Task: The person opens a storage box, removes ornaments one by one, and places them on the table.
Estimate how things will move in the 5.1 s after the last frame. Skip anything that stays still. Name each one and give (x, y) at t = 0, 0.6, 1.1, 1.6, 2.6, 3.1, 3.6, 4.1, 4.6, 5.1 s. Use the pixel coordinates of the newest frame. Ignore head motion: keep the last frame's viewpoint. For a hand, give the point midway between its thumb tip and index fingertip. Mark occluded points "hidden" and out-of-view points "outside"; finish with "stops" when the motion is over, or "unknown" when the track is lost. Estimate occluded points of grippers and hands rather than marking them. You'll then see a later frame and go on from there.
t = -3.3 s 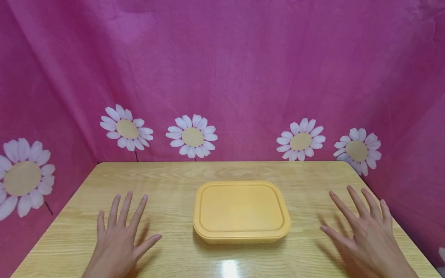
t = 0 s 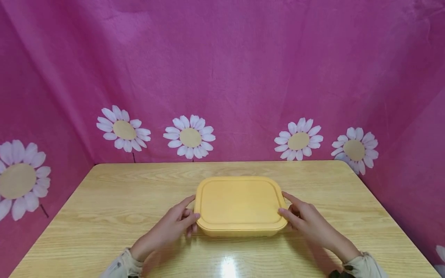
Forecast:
yellow plastic lid: (241, 202) (242, 190) (242, 189) (241, 189) (242, 199) (244, 235) (245, 251) (246, 253) (246, 248) (245, 248)
yellow storage box: (241, 212) (244, 200) (243, 198) (243, 191) stops
left hand: (203, 200) (207, 190) (207, 189) (207, 190) (202, 201) (200, 234) (200, 256) (204, 260) (208, 240) (209, 203)
right hand: (279, 199) (279, 189) (280, 186) (278, 189) (281, 201) (290, 239) (295, 263) (291, 265) (284, 240) (274, 196)

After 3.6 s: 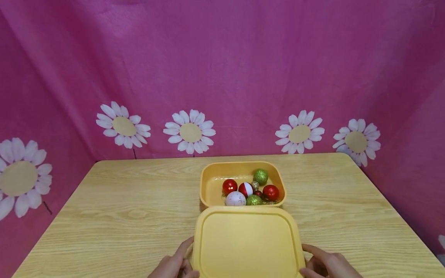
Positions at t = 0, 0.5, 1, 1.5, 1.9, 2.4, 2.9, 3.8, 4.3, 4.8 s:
shiny red ball ornament: (270, 193) (270, 193) (270, 193) (270, 193) (270, 193) (270, 187) (270, 186) (274, 174) (281, 167) (296, 163)
left hand: (203, 250) (206, 253) (210, 234) (210, 197) (210, 183) stops
right hand: (298, 255) (293, 256) (286, 232) (275, 189) (272, 177) (269, 181) (267, 181) (272, 170) (278, 165) (293, 160)

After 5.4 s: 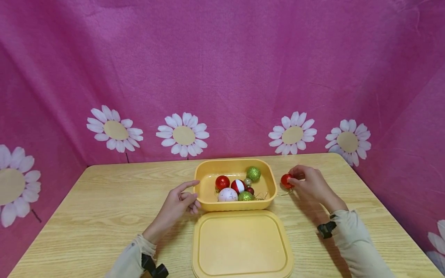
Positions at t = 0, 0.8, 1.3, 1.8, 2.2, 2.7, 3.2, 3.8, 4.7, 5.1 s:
shiny red ball ornament: (288, 181) (292, 183) (303, 191) stops
green glitter ball ornament: (245, 198) (245, 198) (245, 198) (245, 198) (245, 198) (244, 196) (244, 194) (248, 186) (267, 171) (285, 165)
right hand: (288, 175) (292, 172) (284, 171) (258, 170) (245, 185) (240, 193) (241, 191) (244, 185) (265, 167) (283, 161)

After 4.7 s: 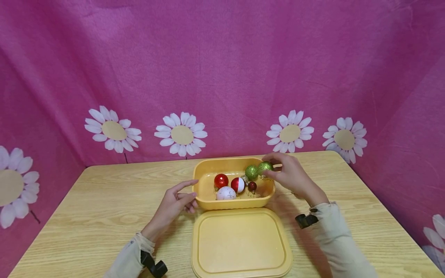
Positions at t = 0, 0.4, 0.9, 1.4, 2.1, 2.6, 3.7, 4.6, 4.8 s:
green glitter ball ornament: (265, 169) (283, 163) (287, 169) (287, 177) (285, 181) stops
right hand: (263, 165) (281, 160) (285, 165) (285, 171) (284, 163) (264, 161) (248, 172) stops

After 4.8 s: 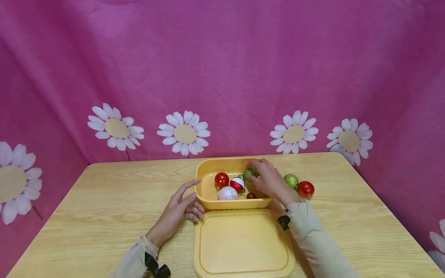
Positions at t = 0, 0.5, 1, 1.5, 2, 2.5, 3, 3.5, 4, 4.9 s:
green glitter ball ornament: (251, 175) (257, 170) (270, 167) (294, 164) (300, 171) (300, 178) stops
right hand: (249, 171) (254, 167) (268, 165) (293, 160) (300, 166) (301, 173) (302, 172) (300, 167) (289, 164) (250, 167)

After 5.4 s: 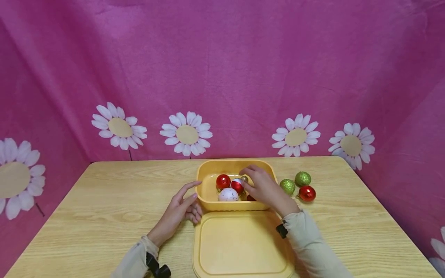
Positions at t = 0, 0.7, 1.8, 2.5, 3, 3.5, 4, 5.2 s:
red and white ball ornament: (238, 185) (240, 188) (246, 180) (257, 176) (265, 177) (275, 177) (290, 171) (320, 176)
right hand: (242, 177) (241, 186) (246, 178) (255, 174) (264, 175) (274, 175) (288, 170) (318, 173)

